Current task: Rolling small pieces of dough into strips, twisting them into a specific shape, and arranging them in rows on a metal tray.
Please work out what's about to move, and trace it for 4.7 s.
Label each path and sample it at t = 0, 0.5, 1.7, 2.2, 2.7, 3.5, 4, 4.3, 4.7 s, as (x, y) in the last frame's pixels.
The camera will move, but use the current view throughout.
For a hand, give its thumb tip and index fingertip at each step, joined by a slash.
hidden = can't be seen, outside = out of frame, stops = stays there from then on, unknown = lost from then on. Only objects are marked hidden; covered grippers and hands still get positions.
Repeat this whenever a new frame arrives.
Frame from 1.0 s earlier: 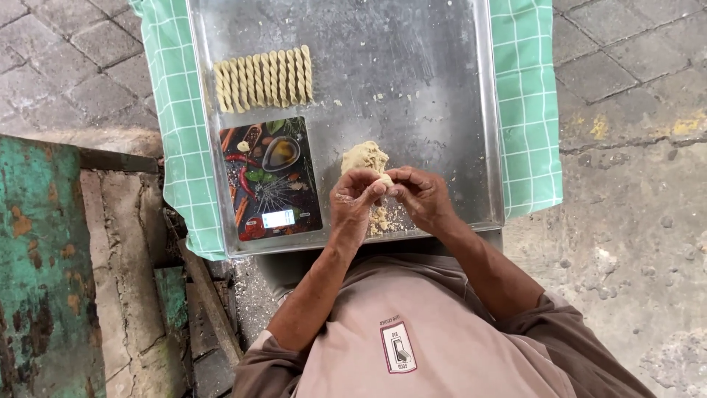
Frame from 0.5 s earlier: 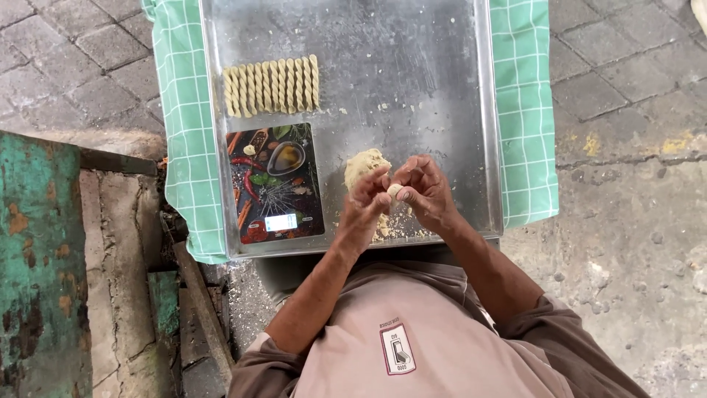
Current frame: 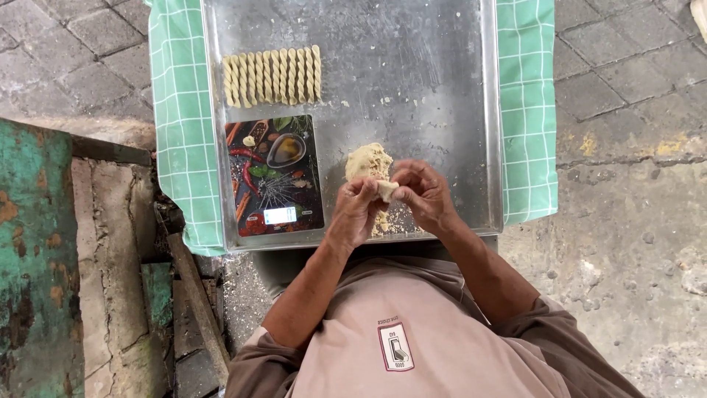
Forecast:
small piece of dough: (387, 190) (392, 185) (401, 183) (399, 184) (392, 193) hidden hidden hidden hidden
left hand: (375, 180)/(382, 190) (389, 183)/(390, 187) (389, 176)/(397, 178) (395, 189)/(396, 191) (391, 193)/(397, 182) (390, 246)/(387, 237) (390, 245)/(387, 234) (387, 246)/(382, 242) (389, 249)/(384, 243)
right hand: (392, 189)/(392, 165) (393, 184)/(390, 172) (400, 191)/(405, 168) (403, 186)/(409, 167) (391, 187)/(390, 180) (389, 98)/(397, 59) (387, 109)/(404, 68) (406, 192)/(419, 156) (393, 100)/(397, 61)

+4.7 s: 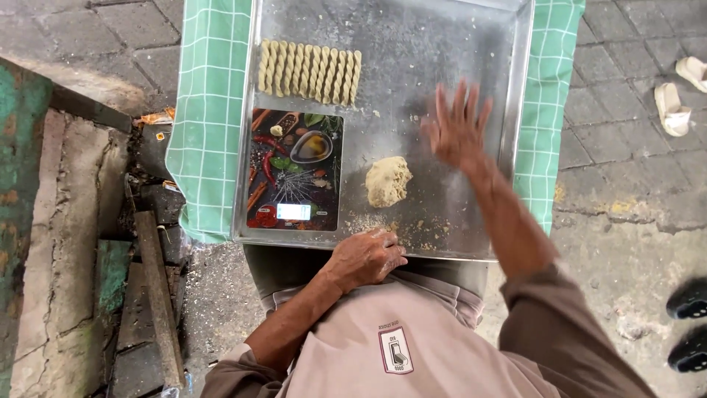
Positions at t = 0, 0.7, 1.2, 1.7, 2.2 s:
small piece of dough: hidden (453, 182) (449, 109) (451, 174) (447, 101)
right hand: (422, 118)/(437, 83) (426, 210)/(437, 179) (435, 49)/(459, 7) (423, 210)/(435, 176) (428, 45)/(451, 7)

